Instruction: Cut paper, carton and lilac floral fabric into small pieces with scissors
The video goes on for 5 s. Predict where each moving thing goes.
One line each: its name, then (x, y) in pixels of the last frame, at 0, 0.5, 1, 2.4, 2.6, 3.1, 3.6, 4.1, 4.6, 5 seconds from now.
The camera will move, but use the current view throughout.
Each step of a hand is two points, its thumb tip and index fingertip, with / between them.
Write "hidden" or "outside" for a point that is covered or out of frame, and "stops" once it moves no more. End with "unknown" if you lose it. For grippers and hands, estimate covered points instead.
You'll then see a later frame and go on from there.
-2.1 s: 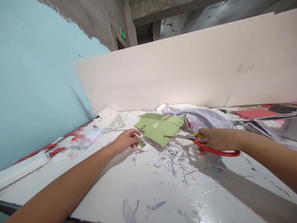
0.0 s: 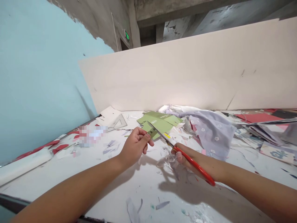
red and yellow scissors: (178, 150) (178, 150) (175, 151) (180, 145) (181, 147) (179, 151) stops
small green carton piece: (152, 133) (153, 132) (155, 134) (142, 140) (148, 134) (150, 132) (152, 133) stops
left hand: (150, 133)/(145, 136) (150, 133)/(146, 137) (152, 133)/(148, 136) (140, 141)/(139, 141) (146, 134)/(143, 137) (147, 131)/(145, 134) (149, 132)/(147, 135) (148, 130)/(145, 134) (149, 132)/(147, 134) (151, 133)/(149, 135)
right hand: (173, 153)/(178, 160) (169, 155)/(184, 161) (167, 154)/(181, 162) (177, 152)/(188, 153) (175, 163)/(184, 157) (177, 156)/(175, 163) (174, 153)/(177, 164) (174, 151)/(181, 164) (172, 152)/(181, 164) (170, 153)/(185, 163)

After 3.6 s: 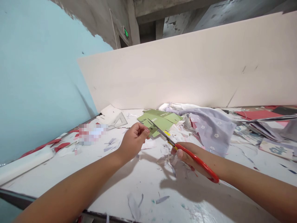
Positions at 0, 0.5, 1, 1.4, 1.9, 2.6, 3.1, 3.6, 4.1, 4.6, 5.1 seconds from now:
red and yellow scissors: (179, 147) (178, 146) (178, 146) (178, 146) (176, 146) (186, 136) (186, 140) (185, 140) (180, 148) (179, 148) (175, 147)
small green carton piece: (152, 130) (152, 130) (152, 130) (153, 129) (155, 131) (141, 140) (142, 145) (147, 132) (152, 129) stops
left hand: (149, 130)/(147, 132) (148, 127)/(146, 131) (149, 129)/(147, 132) (151, 130)/(149, 133) (152, 131)/(150, 133) (139, 140)/(138, 141) (139, 144)/(139, 145) (146, 131)/(143, 134) (149, 127)/(146, 131) stops
right hand: (174, 150)/(176, 160) (174, 148)/(180, 160) (172, 148)/(181, 160) (170, 149)/(184, 159) (167, 152)/(181, 159) (183, 141)/(194, 144) (182, 143)/(193, 147) (178, 151)/(188, 150) (177, 151)/(176, 161) (175, 150)/(179, 162) (166, 151)/(181, 160)

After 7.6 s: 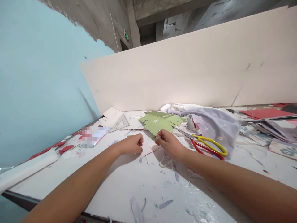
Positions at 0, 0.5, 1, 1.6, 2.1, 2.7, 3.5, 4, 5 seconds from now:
small green carton piece: (155, 138) (155, 140) (156, 139) (157, 135) (156, 130) (159, 122) (154, 125) (157, 129) (160, 136)
pale pink fabric piece: (148, 147) (148, 147) (149, 145) (147, 136) (147, 125) (144, 125) (156, 140) (156, 142) (157, 149)
left hand: (139, 150)/(140, 145) (145, 148)/(143, 144) (149, 153)/(147, 141) (147, 138)/(143, 126) (149, 130)/(148, 124) (145, 127)/(144, 124) (157, 139)/(157, 136) (155, 138)/(156, 130) (155, 140)/(157, 134)
right hand: (157, 138)/(159, 140) (158, 140)/(159, 142) (158, 140)/(159, 141) (157, 134)/(160, 135) (156, 129)/(160, 131) (161, 121)/(163, 123) (159, 123)/(161, 128) (159, 126)/(163, 131) (161, 134)/(167, 137)

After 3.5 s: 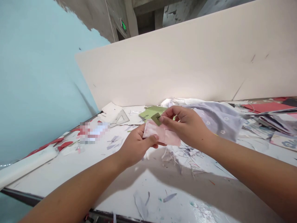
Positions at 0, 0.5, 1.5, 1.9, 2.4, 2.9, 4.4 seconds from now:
small green carton piece: (157, 119) (160, 123) (163, 131) (162, 124) (159, 121) (160, 122) (158, 124)
pale pink fabric piece: (161, 134) (161, 137) (162, 144) (162, 142) (161, 139) (160, 135) (159, 135)
left hand: (160, 134)/(160, 131) (158, 132)/(158, 125) (158, 135)/(160, 128) (158, 133)/(159, 128) (156, 131)/(157, 127) (156, 131)/(156, 124) (159, 135)/(159, 126)
right hand: (163, 117)/(165, 122) (162, 120)/(166, 126) (164, 129)/(170, 132) (165, 123)/(169, 126) (163, 122)/(162, 117) (161, 121)/(164, 119) (158, 122)/(164, 126)

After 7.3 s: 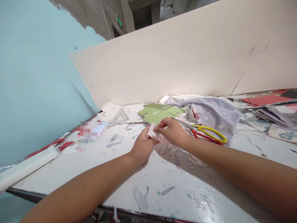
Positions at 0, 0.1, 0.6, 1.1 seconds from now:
pale pink fabric piece: (156, 134) (157, 135) (159, 136) (151, 124)
left hand: (160, 137)/(159, 127) (160, 138)/(159, 127) (158, 137)/(157, 129) (145, 122)/(144, 121)
right hand: (155, 127)/(160, 130) (156, 128)/(161, 131) (156, 128)/(158, 130) (157, 126)/(158, 122)

